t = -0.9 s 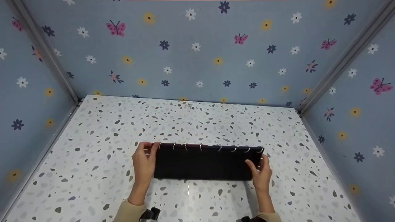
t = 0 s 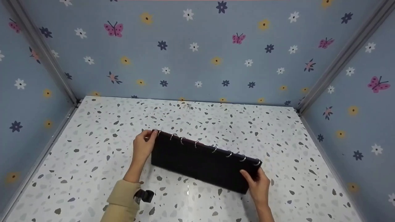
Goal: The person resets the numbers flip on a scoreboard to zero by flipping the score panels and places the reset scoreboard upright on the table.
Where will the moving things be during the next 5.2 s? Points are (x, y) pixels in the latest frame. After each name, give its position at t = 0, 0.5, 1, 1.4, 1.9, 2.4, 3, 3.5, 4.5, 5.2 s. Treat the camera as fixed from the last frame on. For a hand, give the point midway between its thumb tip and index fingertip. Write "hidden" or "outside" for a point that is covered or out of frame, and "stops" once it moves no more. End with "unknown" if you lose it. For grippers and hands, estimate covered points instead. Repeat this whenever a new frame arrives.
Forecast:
flip scoreboard with black back and blue and red number cards: (205, 162) (193, 166) (190, 165) (188, 164) (188, 163) (187, 158) (197, 157) stops
left hand: (152, 129) (158, 111) (160, 121) (195, 172) (209, 190) (194, 191) (172, 188) (161, 179) (139, 158) (145, 144)
right hand: (241, 165) (211, 190) (216, 213) (228, 181) (226, 161) (227, 157) (227, 131) (222, 125) (230, 142) (234, 150)

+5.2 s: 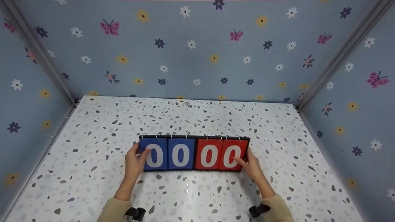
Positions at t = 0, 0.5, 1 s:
right hand: (233, 148) (233, 151) (245, 150)

